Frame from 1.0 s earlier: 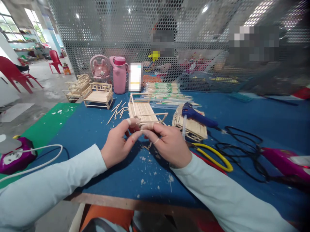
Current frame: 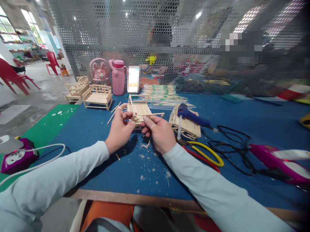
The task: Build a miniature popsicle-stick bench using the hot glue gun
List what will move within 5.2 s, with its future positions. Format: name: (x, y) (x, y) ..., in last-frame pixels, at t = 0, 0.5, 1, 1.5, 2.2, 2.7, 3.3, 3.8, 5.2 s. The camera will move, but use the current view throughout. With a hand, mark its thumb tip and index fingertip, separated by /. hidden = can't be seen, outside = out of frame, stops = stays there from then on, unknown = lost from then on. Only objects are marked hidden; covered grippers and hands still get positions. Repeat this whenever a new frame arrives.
left hand: (135, 123)/(128, 106) (124, 127)/(121, 114) (125, 127)/(125, 118) (138, 124)/(130, 107) (139, 121)/(132, 107) (139, 125)/(132, 108) (133, 125)/(130, 112) (137, 127)/(136, 123) (136, 124)/(134, 111)
right hand: (142, 117)/(141, 120) (144, 119)/(145, 123) (142, 126)/(143, 127) (142, 117)/(142, 121) (141, 117)/(140, 120) (142, 117)/(142, 122) (148, 124)/(151, 124) (142, 131)/(142, 128) (142, 121)/(145, 120)

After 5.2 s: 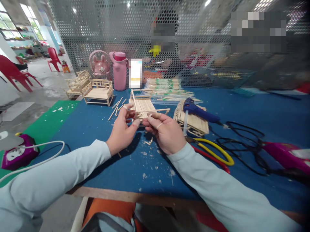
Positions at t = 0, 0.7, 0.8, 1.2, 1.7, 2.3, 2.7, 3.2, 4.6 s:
left hand: (139, 120)/(136, 106) (143, 120)/(139, 105) (143, 119)/(139, 105) (142, 117)/(138, 105) (142, 120)/(139, 107) (142, 117)/(138, 105) (144, 125)/(139, 105) (129, 118)/(127, 105) (139, 110)/(136, 118)
right hand: (145, 117)/(148, 115) (143, 113)/(142, 117) (143, 113)/(141, 116) (142, 115)/(140, 117) (143, 113)/(145, 120) (143, 115)/(142, 119) (145, 113)/(144, 118) stops

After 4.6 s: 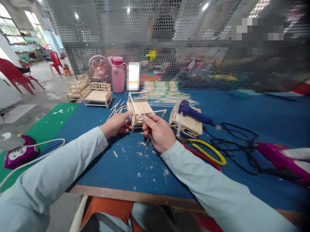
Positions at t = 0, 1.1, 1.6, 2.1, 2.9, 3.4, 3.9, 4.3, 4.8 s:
unfinished wooden stick bench: (140, 111) (132, 89) (136, 116) (137, 116) (140, 115) (140, 115) (140, 115) (140, 115) (138, 112)
right hand: (141, 115)/(142, 120) (146, 121)/(148, 119) (144, 124)/(144, 124) (147, 122)/(147, 122) (195, 98)/(188, 99) (189, 92)/(186, 93) (165, 95)/(162, 95) (140, 122)/(142, 122) (140, 121)/(140, 123)

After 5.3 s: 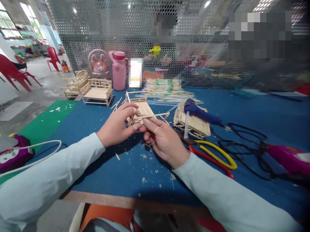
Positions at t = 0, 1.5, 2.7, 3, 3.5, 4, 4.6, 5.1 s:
left hand: (139, 124)/(139, 119) (140, 123)/(140, 118) (127, 109)/(122, 115) (122, 111)/(125, 105) (130, 118)/(131, 111) (141, 134)/(141, 140) (141, 136)/(134, 145) (137, 135)/(138, 130)
right hand: (141, 118)/(141, 123) (141, 118)/(142, 125) (154, 115)/(150, 114) (151, 123)/(147, 123) (149, 136)/(148, 135) (143, 137)/(146, 136) (146, 137)/(144, 139) (146, 131)/(143, 131)

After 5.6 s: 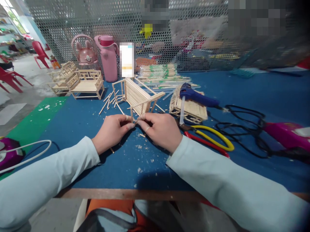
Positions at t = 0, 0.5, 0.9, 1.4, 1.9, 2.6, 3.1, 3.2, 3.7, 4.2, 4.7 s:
left hand: (134, 124)/(136, 124) (135, 123)/(136, 124) (134, 122)/(134, 123) (133, 124)/(136, 122) (135, 124)/(136, 122) (129, 112)/(126, 118) (129, 114)/(125, 119) (129, 115)/(125, 120) (130, 116)/(126, 122) (131, 123)/(131, 125) (130, 124)/(132, 125)
right hand: (138, 121)/(137, 123) (137, 121)/(135, 123) (141, 122)/(135, 118) (137, 122)/(134, 121) (138, 121)/(133, 121) (143, 123)/(141, 121) (142, 123)/(138, 121) (142, 123)/(138, 121) (139, 122)/(135, 119) (168, 112)/(163, 109) (134, 122)/(135, 124)

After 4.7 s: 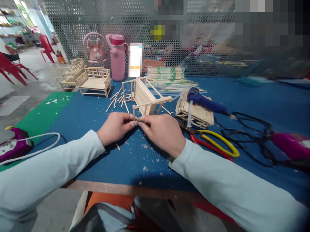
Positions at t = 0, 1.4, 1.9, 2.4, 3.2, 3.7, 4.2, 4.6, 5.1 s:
blue hot glue gun: (203, 102) (203, 98) (211, 90) (199, 99) (171, 118) (170, 118) (174, 115) stops
left hand: (137, 123)/(139, 125) (132, 118)/(133, 124) (131, 123)/(131, 130) (127, 109)/(128, 116) (130, 112)/(131, 119) (130, 113)/(131, 121) stops
right hand: (141, 122)/(141, 124) (205, 108)/(199, 101) (201, 97)/(203, 101) unknown

